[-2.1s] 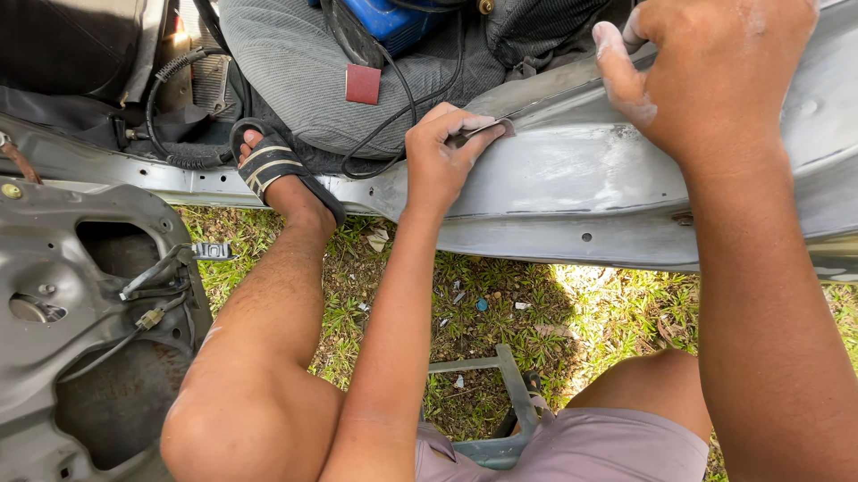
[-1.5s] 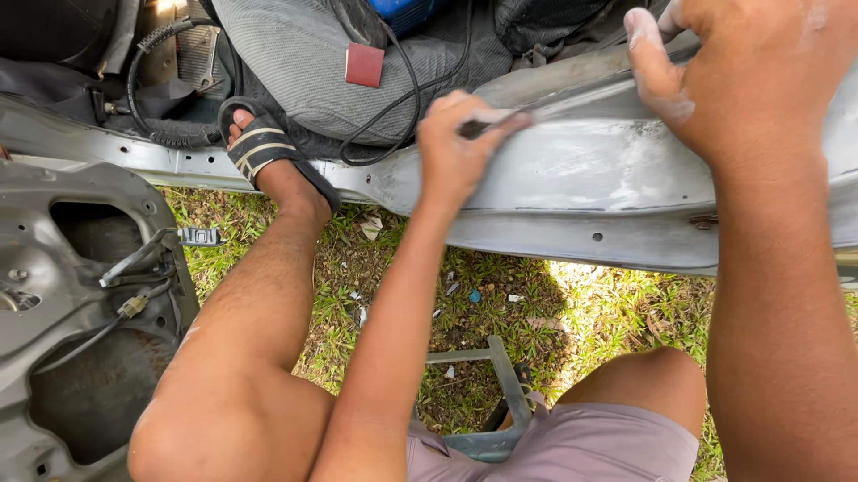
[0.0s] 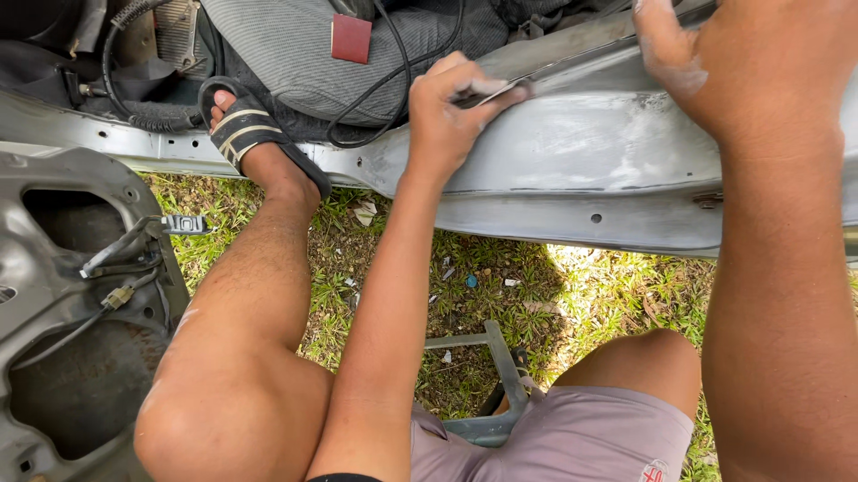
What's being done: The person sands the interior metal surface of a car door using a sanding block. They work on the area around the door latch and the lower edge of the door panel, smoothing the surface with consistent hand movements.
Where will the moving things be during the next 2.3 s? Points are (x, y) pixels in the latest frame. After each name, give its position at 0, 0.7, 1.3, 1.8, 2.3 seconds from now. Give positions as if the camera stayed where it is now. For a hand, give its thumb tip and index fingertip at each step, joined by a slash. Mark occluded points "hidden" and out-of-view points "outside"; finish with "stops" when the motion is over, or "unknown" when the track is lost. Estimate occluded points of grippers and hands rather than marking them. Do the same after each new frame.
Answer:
small gray-brown sandpaper piece: (501, 91) (518, 82) (559, 67) (540, 71) (541, 80)
left hand: (525, 91)/(501, 96) (546, 84)/(523, 88) (596, 66)/(558, 76) (573, 75)/(547, 76) (573, 82)/(546, 90)
right hand: (650, 1)/outside outside/(687, 5) outside/(688, 7) outside unknown

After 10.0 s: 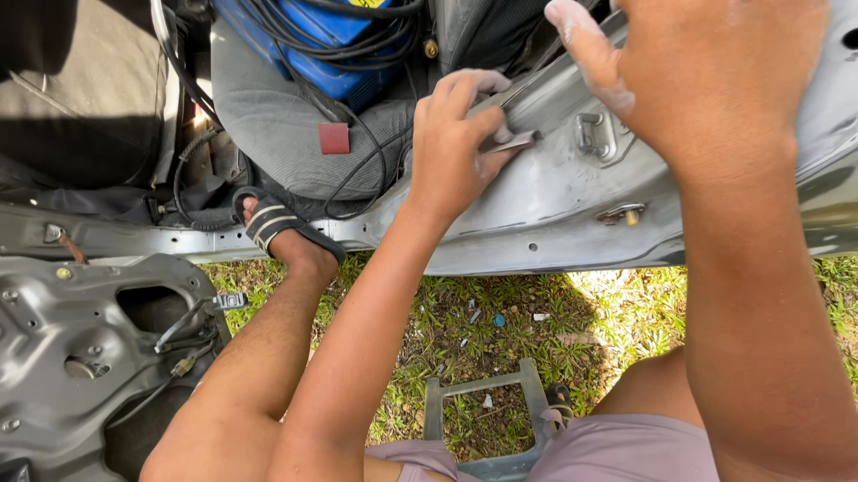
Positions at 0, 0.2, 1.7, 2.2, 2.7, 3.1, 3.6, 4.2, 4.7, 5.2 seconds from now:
small gray-brown sandpaper piece: (515, 141) (456, 156) (559, 91) (553, 106) (536, 122) (361, 201) (378, 200) (329, 179) (385, 187) (444, 207)
left hand: (525, 145)/(496, 138) (480, 149)/(445, 161) (597, 83)/(545, 96) (582, 109)/(529, 110) (559, 124)/(519, 124) (374, 199)/(358, 217) (381, 201)/(377, 192) (334, 183)/(328, 170) (389, 187)/(390, 166) (452, 230)/(450, 214)

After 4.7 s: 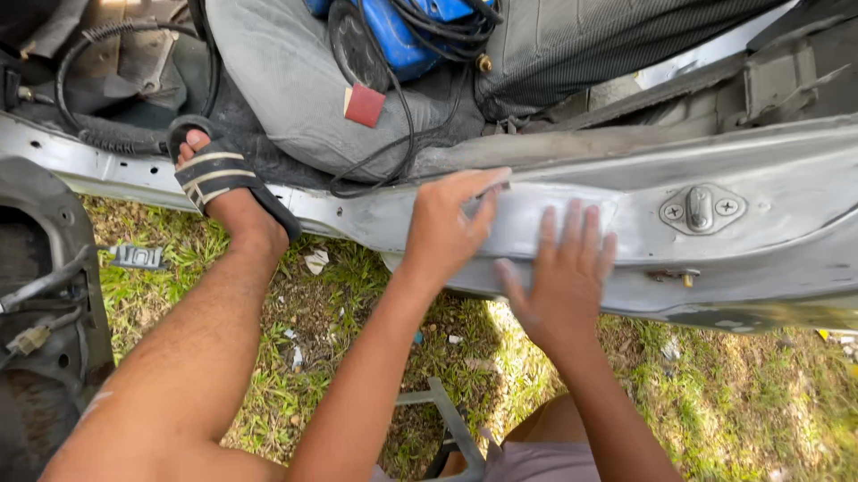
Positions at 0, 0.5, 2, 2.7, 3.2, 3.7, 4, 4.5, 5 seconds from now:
small gray-brown sandpaper piece: (491, 186) (520, 223) (571, 235) (576, 219) (560, 235) (581, 244) (607, 245) (624, 237) (483, 361)
left hand: (494, 187)/(508, 168) (519, 246)/(528, 231) (571, 302)/(591, 246) (580, 294)/(597, 221) (542, 267)/(577, 242) (556, 263)/(582, 258) (587, 268)/(607, 256) (596, 267)/(625, 254) (465, 358)/(478, 347)
right hand: (495, 273)/(528, 222) (558, 343)/(554, 328) (777, 331)/(715, 326) unknown

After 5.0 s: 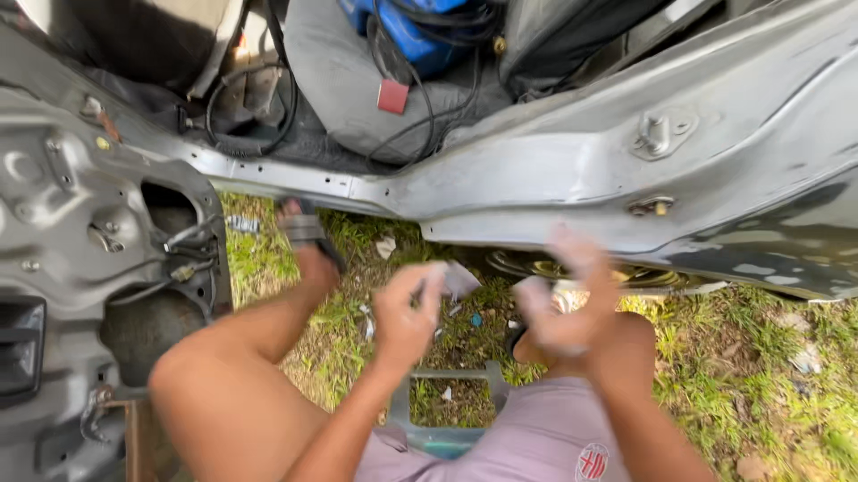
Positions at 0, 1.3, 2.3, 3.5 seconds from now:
small gray-brown sandpaper piece: (456, 280) (592, 252) (602, 283) (549, 250)
left hand: (438, 275)/(453, 269) (457, 263)/(468, 260) (472, 251)/(481, 248) (503, 228)/(504, 225)
right hand: (542, 282)/(555, 244) (585, 249)/(572, 250) (536, 253)/(533, 250) (552, 255)/(538, 254)

